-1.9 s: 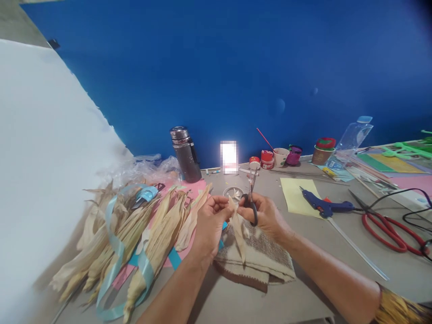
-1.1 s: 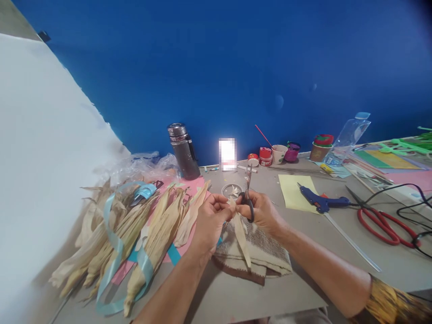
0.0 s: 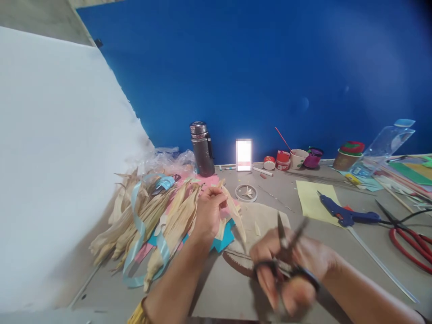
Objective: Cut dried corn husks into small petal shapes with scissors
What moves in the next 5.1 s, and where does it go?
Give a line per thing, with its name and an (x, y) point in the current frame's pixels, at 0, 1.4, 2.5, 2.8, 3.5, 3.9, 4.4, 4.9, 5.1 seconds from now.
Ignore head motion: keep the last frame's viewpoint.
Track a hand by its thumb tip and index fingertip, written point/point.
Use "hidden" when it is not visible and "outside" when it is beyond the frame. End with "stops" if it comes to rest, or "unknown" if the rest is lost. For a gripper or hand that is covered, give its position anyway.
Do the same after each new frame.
black-handled scissors: (286, 258) (270, 193) (270, 193) (267, 195) (260, 199) (255, 210) (266, 194) (247, 228) (254, 230)
long corn husk strip: (236, 216) (252, 234) (250, 236) (251, 233) (255, 232) (265, 246) (235, 177) (261, 191) (267, 197)
left hand: (228, 196)/(220, 196) (255, 214)/(252, 218) (254, 214)/(250, 219) (257, 212)/(248, 214) (247, 206)/(240, 200) (247, 223)/(246, 225) (216, 187)/(213, 191) (236, 201)/(235, 203) (244, 203)/(242, 207)
right hand: (277, 290)/(273, 256) (258, 204)/(259, 201) (257, 207)/(258, 202) (253, 211)/(257, 206) (245, 212)/(251, 208) (251, 227)/(251, 222) (262, 197)/(254, 207) (236, 247)/(247, 252) (244, 244)/(258, 258)

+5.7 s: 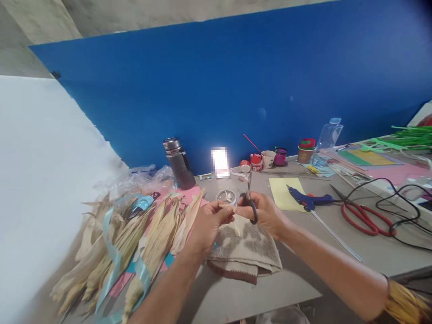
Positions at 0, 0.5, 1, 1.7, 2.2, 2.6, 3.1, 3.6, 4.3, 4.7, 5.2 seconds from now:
black-handled scissors: (248, 197) (246, 195) (238, 204) (235, 218) (236, 219) (236, 217) (246, 198) (249, 196) (253, 197) (256, 198) (258, 196)
small corn husk petal piece: (234, 209) (233, 205) (219, 200) (214, 198) (214, 199) (214, 198) (228, 209) (231, 214) (238, 216) (240, 221) (242, 217)
left hand: (236, 209)/(232, 213) (235, 206)/(233, 212) (224, 203)/(222, 209) (219, 203)/(217, 209) (219, 203)/(216, 209) (218, 204)/(215, 210) (229, 213)/(227, 217) (233, 219)/(230, 221) (235, 207)/(239, 220) (245, 220)/(247, 229) (239, 212)/(246, 225)
right hand: (236, 213)/(241, 209) (235, 208)/(238, 204) (231, 215)/(238, 220) (229, 230)/(244, 234) (231, 233)/(247, 235) (232, 229)/(247, 235) (234, 213)/(237, 209) (238, 211)/(241, 207) (239, 209)/(241, 206) (240, 213)/(242, 209) (242, 210)/(245, 206)

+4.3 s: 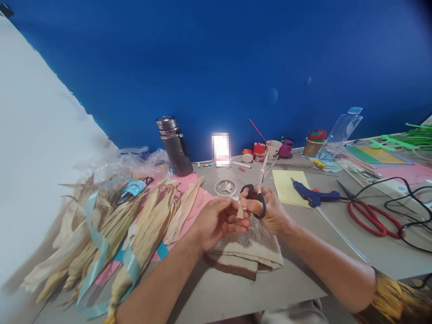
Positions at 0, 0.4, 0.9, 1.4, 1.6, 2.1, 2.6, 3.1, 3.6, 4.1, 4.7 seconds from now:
black-handled scissors: (259, 189) (262, 191) (266, 188) (262, 186) (258, 190) (260, 188) (258, 190) (258, 187) (237, 210) stops
small corn husk petal piece: (240, 210) (243, 216) (245, 212) (239, 204) (237, 209) (236, 201) (235, 201) (230, 198) (209, 189) stops
left hand: (237, 200)/(241, 214) (248, 215)/(251, 225) (243, 206)/(249, 221) (243, 207)/(237, 215) (240, 216)/(234, 220) (244, 209)/(239, 206) (237, 201)/(235, 208) (233, 198)/(229, 206) (214, 188)/(214, 196) stops
right hand: (242, 202)/(244, 198) (244, 206)/(245, 202) (247, 204)/(249, 199) (246, 199)/(246, 193) (247, 210)/(243, 202) (244, 201)/(247, 197) (241, 203)/(244, 199) (243, 199)/(245, 196) (238, 223)/(241, 232) (235, 226)/(245, 234) (232, 229)/(245, 233)

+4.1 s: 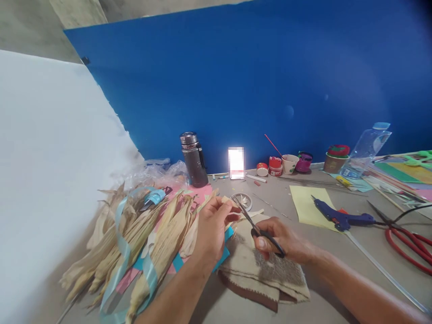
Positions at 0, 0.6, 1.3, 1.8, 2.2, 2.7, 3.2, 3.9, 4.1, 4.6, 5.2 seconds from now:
black-handled scissors: (257, 229) (256, 230) (256, 233) (270, 213) (270, 211) (270, 212) (267, 214) (263, 233) (263, 233) (276, 208) (269, 211)
small corn husk petal piece: (228, 202) (229, 202) (229, 204) (252, 220) (256, 222) (252, 223) (250, 217) (239, 212) (239, 213) (254, 219) (259, 232)
left hand: (233, 201)/(233, 208) (235, 203)/(234, 210) (237, 205)/(232, 213) (251, 216)/(245, 222) (256, 222)/(249, 227) (243, 206)/(243, 223) (251, 216)/(246, 219) (243, 221)/(242, 223) (244, 221)/(242, 223) (258, 222)/(250, 227) (263, 242)/(256, 240)
right hand: (255, 243)/(265, 253) (252, 246)/(264, 252) (252, 252)/(267, 255) (256, 229)/(258, 221) (261, 230)/(263, 224) (265, 232)/(265, 226) (262, 232)/(264, 231) (261, 251)/(276, 254) (260, 253)/(274, 254) (260, 223)/(264, 217) (261, 231)/(263, 224)

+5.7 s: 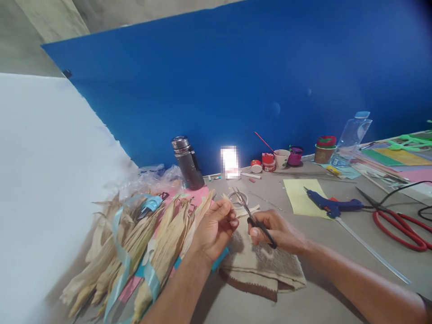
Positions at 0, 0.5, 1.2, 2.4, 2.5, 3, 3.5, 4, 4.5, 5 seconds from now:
black-handled scissors: (252, 219) (249, 222) (250, 222) (268, 200) (268, 200) (268, 198) (269, 201) (272, 194) (267, 198) (264, 204)
small corn husk petal piece: (226, 199) (226, 200) (226, 200) (254, 220) (254, 219) (253, 215) (254, 217) (252, 211) (250, 212) (249, 219)
left hand: (232, 204)/(229, 209) (231, 205)/(229, 204) (232, 206)/(229, 208) (256, 220)/(250, 226) (257, 220)/(251, 225) (253, 220)/(248, 222) (257, 223)/(252, 224) (247, 214)/(240, 216) (245, 214)/(243, 215) (243, 218)/(249, 216)
right hand: (246, 235)/(254, 241) (245, 236)/(261, 234) (244, 234)/(265, 235) (257, 214)/(259, 210) (258, 213)/(258, 209) (258, 213)/(259, 210) (258, 214)/(259, 209) (259, 204)/(262, 202) (257, 210)/(258, 210) (256, 224)/(257, 216)

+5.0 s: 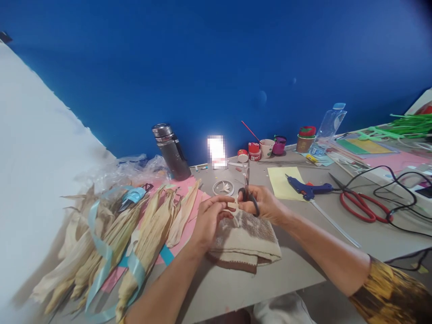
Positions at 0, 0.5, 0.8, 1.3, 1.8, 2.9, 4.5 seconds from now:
black-handled scissors: (247, 191) (250, 185) (244, 201) (248, 186) (255, 178) (253, 180) (250, 179)
left hand: (227, 205)/(233, 202) (226, 203)/(224, 206) (230, 210)/(228, 211) (239, 210)/(235, 212) (226, 201)/(224, 205) (238, 225)/(240, 221) (222, 204)/(224, 204)
right hand: (238, 210)/(240, 202) (243, 200)/(244, 195) (242, 212)/(237, 204) (240, 200)/(243, 198) (244, 192)/(247, 188) (243, 185)/(248, 191) (245, 189)/(248, 188)

